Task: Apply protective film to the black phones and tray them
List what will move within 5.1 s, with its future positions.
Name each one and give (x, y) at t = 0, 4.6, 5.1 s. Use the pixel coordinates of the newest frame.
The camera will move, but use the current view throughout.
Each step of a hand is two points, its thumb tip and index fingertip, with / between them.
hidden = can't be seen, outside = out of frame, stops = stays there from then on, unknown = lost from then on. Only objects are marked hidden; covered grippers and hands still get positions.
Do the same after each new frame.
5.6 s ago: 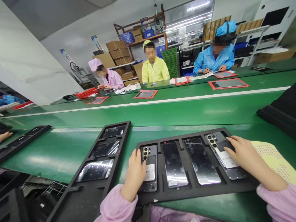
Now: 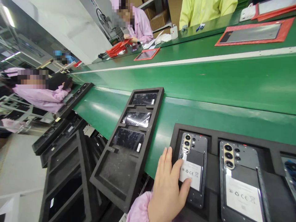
black smartphone: (192, 170) outside (233, 179)
black smartphone: (243, 184) hidden (247, 209)
black smartphone: (290, 176) (290, 176) (293, 201)

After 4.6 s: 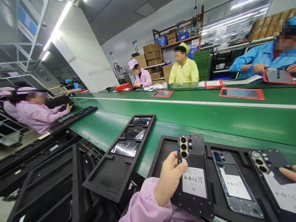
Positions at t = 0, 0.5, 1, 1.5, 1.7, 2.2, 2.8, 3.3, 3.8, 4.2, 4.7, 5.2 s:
black smartphone: (194, 175) (192, 166) hidden hidden hidden (252, 167) (262, 185) (274, 221) outside (250, 177) (237, 178) (233, 176)
black smartphone: hidden (198, 182) hidden hidden hidden (250, 160) (266, 195) outside outside (257, 177) (242, 180) (238, 178)
black smartphone: (233, 183) (248, 197) hidden hidden hidden (282, 174) (282, 175) (280, 205) (274, 206) (260, 173) (237, 164) (230, 160)
black smartphone: hidden (236, 177) (232, 172) (227, 167) (242, 169) (255, 181) (257, 171) (265, 197) (257, 195) (238, 180) (227, 177) (225, 175)
left hand: (189, 161)/(184, 157) (186, 158)/(185, 157) (200, 165)/(193, 162) (221, 149)/(217, 151) (250, 163)/(228, 145) (262, 192)/(229, 152) (271, 216)/(231, 159) outside/(236, 183) outside/(237, 179) (225, 141)/(235, 152) (226, 140)/(231, 145) (226, 143)/(231, 146)

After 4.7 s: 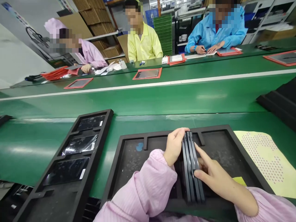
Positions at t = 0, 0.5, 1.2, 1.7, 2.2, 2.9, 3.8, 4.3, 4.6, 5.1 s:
black smartphone: (194, 166) (191, 166) (198, 148) (212, 179) (218, 221) outside outside outside outside outside
black smartphone: (198, 166) (195, 166) (203, 146) (210, 172) (214, 207) (216, 215) (218, 217) (215, 215) (210, 219) outside
black smartphone: (190, 167) (187, 167) (194, 149) (216, 186) outside outside outside outside outside outside
black smartphone: (186, 168) (184, 167) (187, 167) (220, 195) outside outside outside outside outside outside
left hand: (184, 128)/(189, 131) (185, 131)/(189, 132) (189, 131)/(189, 130) (219, 218)/(197, 162) (206, 208)/(201, 190) (203, 209)/(200, 194) outside/(203, 196) (206, 216)/(201, 193) (200, 217)/(196, 193) (198, 210)/(194, 197)
right hand: (191, 167)/(190, 143) (195, 159)/(188, 143) (205, 182)/(196, 183) (222, 217)/(217, 181) outside/(226, 217) outside outside outside outside outside

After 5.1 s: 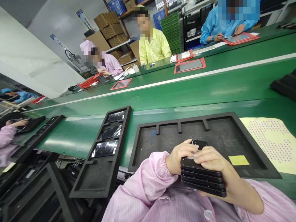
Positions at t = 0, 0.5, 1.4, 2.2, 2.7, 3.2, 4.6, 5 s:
black smartphone: (203, 176) (207, 165) (204, 152) (196, 133) (201, 154) (203, 159) hidden (197, 148)
black smartphone: (201, 166) (205, 158) (202, 147) (195, 129) (200, 148) (202, 153) hidden (202, 147)
black smartphone: (203, 183) (209, 170) (205, 156) (196, 137) (201, 159) (204, 165) hidden (193, 148)
black smartphone: (204, 190) (210, 176) (207, 162) (197, 140) (202, 164) (204, 169) hidden (190, 149)
left hand: (196, 166)/(193, 158) (203, 163)/(197, 151) (205, 166)/(194, 142) (201, 152)/(190, 133) (195, 166)/(189, 146) (197, 162)/(195, 150) unknown
right hand: (202, 189)/(202, 169) (210, 181)/(207, 158) (205, 167)/(204, 146) (198, 139)/(199, 131) (199, 163)/(203, 143) (201, 172)/(203, 146) (201, 125)/(193, 121) (190, 121)/(188, 121)

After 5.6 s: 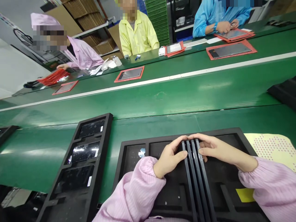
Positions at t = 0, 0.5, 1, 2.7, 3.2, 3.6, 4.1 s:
black smartphone: (206, 179) (206, 181) (207, 180) hidden hidden (190, 159) (199, 170)
left hand: (187, 153)/(188, 137) (189, 154)/(187, 135) (188, 159)/(186, 136) (203, 162)/(190, 139) unknown

